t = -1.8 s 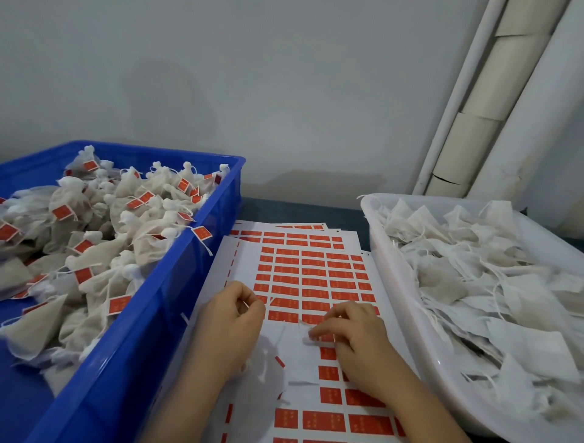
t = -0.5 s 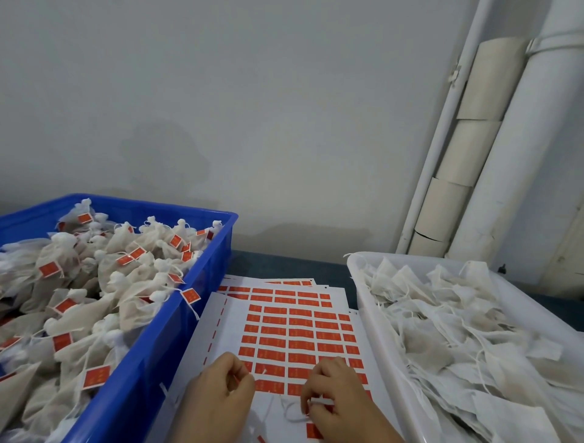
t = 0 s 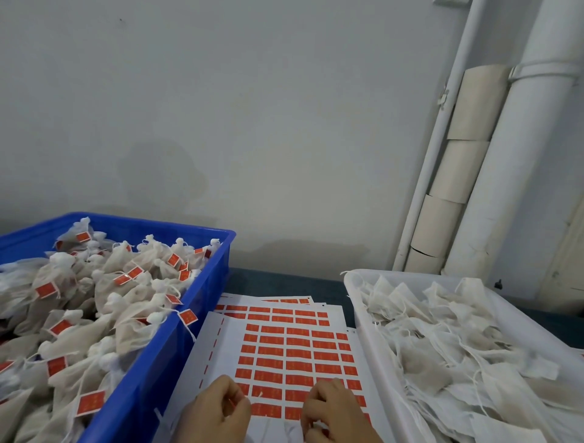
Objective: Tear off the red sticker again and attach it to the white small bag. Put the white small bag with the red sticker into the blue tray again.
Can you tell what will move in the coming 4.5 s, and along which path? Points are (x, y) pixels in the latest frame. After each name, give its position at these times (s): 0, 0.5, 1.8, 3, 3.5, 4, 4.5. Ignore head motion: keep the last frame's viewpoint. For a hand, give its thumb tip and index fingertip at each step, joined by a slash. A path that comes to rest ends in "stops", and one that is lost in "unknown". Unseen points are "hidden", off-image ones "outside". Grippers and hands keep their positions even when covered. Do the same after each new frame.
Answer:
left hand: (250, 384)/(243, 389) (264, 384)/(257, 405) (263, 391)/(256, 410) (267, 396)/(259, 408) (267, 396)/(260, 409) (268, 396)/(259, 410) (269, 404)/(264, 411)
right hand: (285, 414)/(289, 398) (296, 418)/(300, 426) (324, 388)/(327, 388) (291, 427)/(282, 428) (313, 407)/(327, 389) (331, 402)/(338, 376) (351, 438)/(354, 415)

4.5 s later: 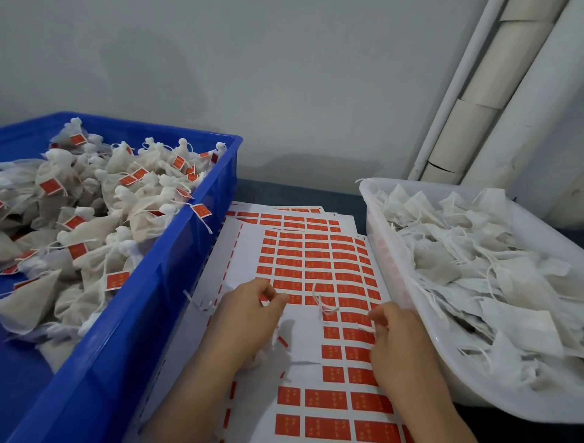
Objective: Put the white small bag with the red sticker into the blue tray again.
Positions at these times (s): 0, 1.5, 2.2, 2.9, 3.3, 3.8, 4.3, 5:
small white drawstring bag: (255, 361) (255, 365) (253, 365) (253, 365) (252, 365) (254, 364) (261, 343) (285, 328)
red sticker: (343, 318) (329, 316) hidden hidden hidden (359, 319) (332, 261) (312, 283)
left hand: (286, 291)/(281, 296) (287, 300)/(285, 295) (287, 298)/(285, 294) (287, 298)/(287, 295) (287, 299)/(286, 294) (288, 298)/(286, 295) (269, 273)/(283, 275) (272, 278)/(283, 282)
right hand: (361, 318)/(365, 301) (313, 317)/(312, 304) (312, 313)/(309, 301) (317, 314)/(319, 318) (314, 308)/(318, 308) (354, 295)/(360, 299) (353, 267)/(336, 263) (322, 276)/(307, 275)

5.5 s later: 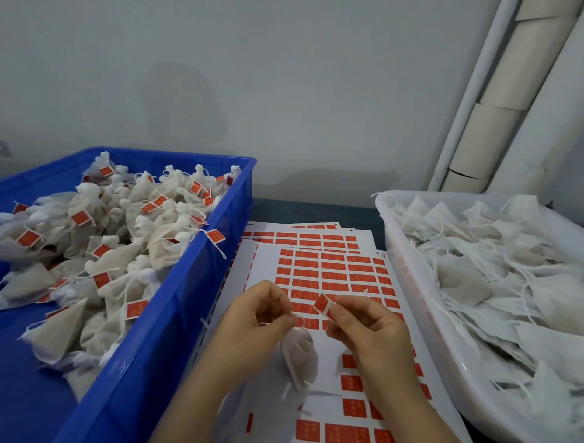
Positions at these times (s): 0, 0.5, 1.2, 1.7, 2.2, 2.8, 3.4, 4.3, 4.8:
small white drawstring bag: (299, 356) (290, 350) (309, 367) (317, 382) (318, 382) (320, 379) (316, 369) (312, 362) (312, 364)
red sticker: (323, 304) (326, 266) (312, 303) (311, 302) (316, 304) (320, 301) (307, 299) (316, 292) (318, 292)
left hand: (297, 310)/(294, 305) (285, 307)/(309, 302) (314, 326)/(318, 279) (327, 347)/(330, 283) (327, 347)/(330, 285) (337, 335)/(326, 276) (306, 300)/(312, 298) (304, 296)/(305, 280) (308, 300)/(310, 286)
right hand: (332, 306)/(331, 296) (338, 272)/(335, 261) (316, 297)/(319, 289) (316, 298)/(324, 285) (318, 297)/(328, 285) (320, 294)/(337, 282) (304, 305)/(332, 285) (315, 297)/(336, 277) (314, 300)/(342, 269)

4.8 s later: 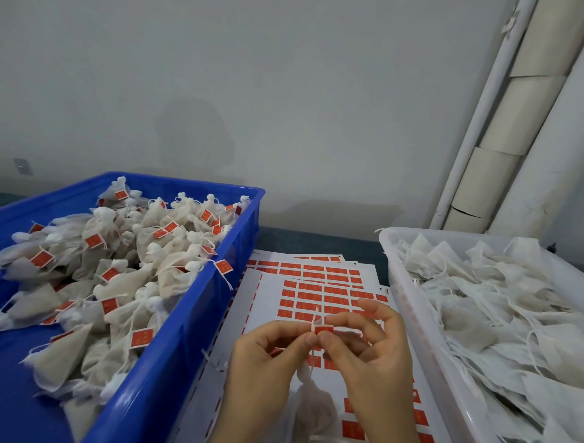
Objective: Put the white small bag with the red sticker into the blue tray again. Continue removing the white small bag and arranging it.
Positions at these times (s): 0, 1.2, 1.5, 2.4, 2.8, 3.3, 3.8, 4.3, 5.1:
small white drawstring bag: (314, 406) (307, 407) (306, 407) (289, 344) (210, 209) (207, 210) hidden hidden hidden
red sticker: (322, 330) (314, 339) (315, 338) (297, 281) (238, 180) hidden hidden hidden hidden
small white drawstring bag: hidden hidden hidden hidden hidden hidden hidden (443, 266) (333, 289)
left hand: (312, 338)/(315, 323) (307, 334)/(310, 334) (311, 332)/(314, 337) (270, 309)/(268, 301) (277, 320)/(277, 310) (277, 321)/(278, 312) (287, 319)/(287, 314) (285, 320)/(286, 315) (289, 305)/(303, 287)
right hand: (319, 339)/(347, 308) (314, 344)/(322, 325) (315, 337)/(318, 338) (292, 272)/(297, 277) (243, 170)/(234, 178) (266, 239)/(269, 238) (439, 263)/(446, 253) (451, 257)/(451, 263) (330, 222)/(335, 212)

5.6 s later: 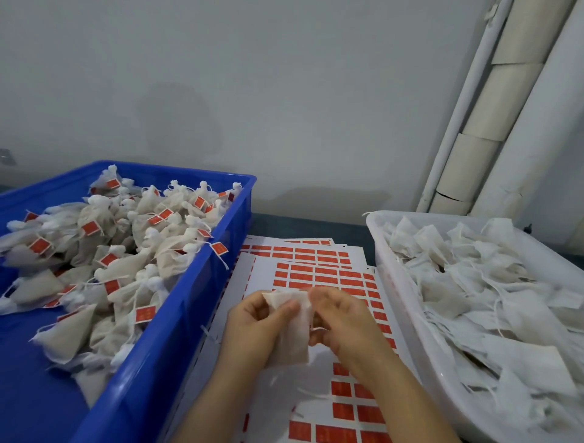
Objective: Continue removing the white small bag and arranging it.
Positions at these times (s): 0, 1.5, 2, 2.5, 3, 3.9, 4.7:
small white drawstring bag: (289, 327) (289, 358) (293, 339) (302, 348) (289, 331) (307, 345) (305, 333)
left hand: (296, 297)/(285, 294) (294, 319)/(296, 326) (294, 302)/(296, 305) (316, 320)/(311, 321) (286, 302)/(295, 303) (293, 350)/(286, 319) (297, 320)/(304, 314)
right hand: (310, 290)/(299, 292) (346, 294)/(332, 297) (313, 308)/(304, 318) (316, 309)/(306, 307) (300, 323)/(291, 312) (298, 337)/(289, 329) (291, 325)/(295, 332)

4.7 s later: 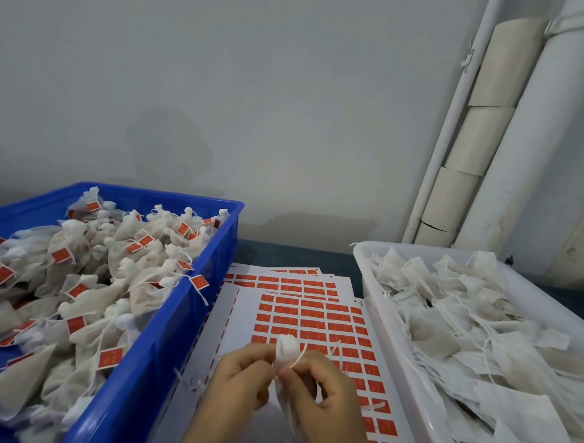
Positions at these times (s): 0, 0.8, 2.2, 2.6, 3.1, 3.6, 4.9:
small white drawstring bag: (288, 379) (276, 369) (291, 391) (286, 402) (284, 406) (280, 404) (276, 404)
left hand: (280, 363)/(288, 356) (277, 353)/(284, 338) (299, 373)/(296, 348) (295, 374)/(299, 355) (298, 386)/(293, 363) (293, 367)/(288, 362) (277, 361)/(287, 362)
right hand: (273, 371)/(277, 379) (264, 368)/(271, 362) (296, 362)/(286, 351) (299, 362)/(281, 357) (279, 367)/(289, 376) (294, 345)/(298, 350) (276, 370)/(278, 371)

